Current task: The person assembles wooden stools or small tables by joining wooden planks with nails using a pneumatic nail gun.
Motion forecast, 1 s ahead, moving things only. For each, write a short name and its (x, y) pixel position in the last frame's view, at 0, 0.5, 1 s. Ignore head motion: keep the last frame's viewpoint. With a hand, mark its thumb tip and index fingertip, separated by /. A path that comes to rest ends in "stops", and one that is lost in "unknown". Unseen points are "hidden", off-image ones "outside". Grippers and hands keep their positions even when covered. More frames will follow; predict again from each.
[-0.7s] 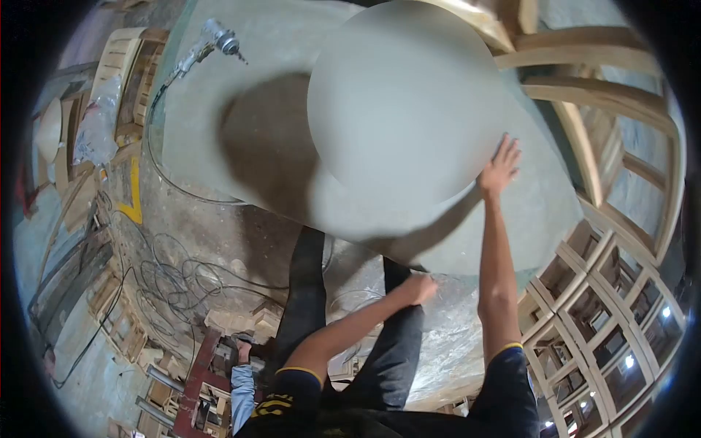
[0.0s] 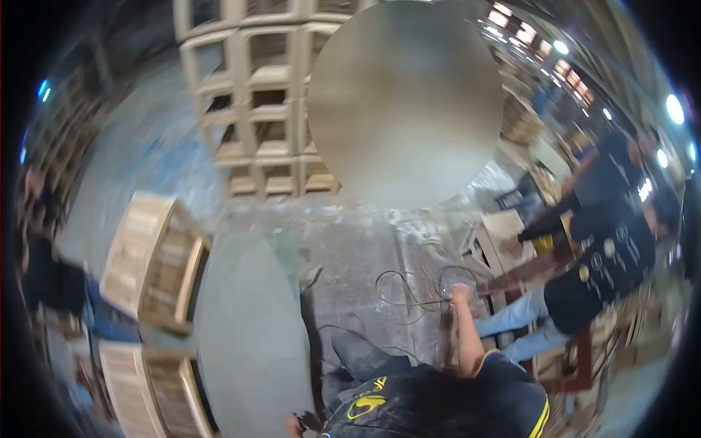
left hand: (294, 410)/(302, 415) (341, 278)/(341, 285) (392, 380)/(387, 383)
right hand: (449, 288)/(446, 288) (492, 376)/(491, 375) (518, 384)/(514, 386)

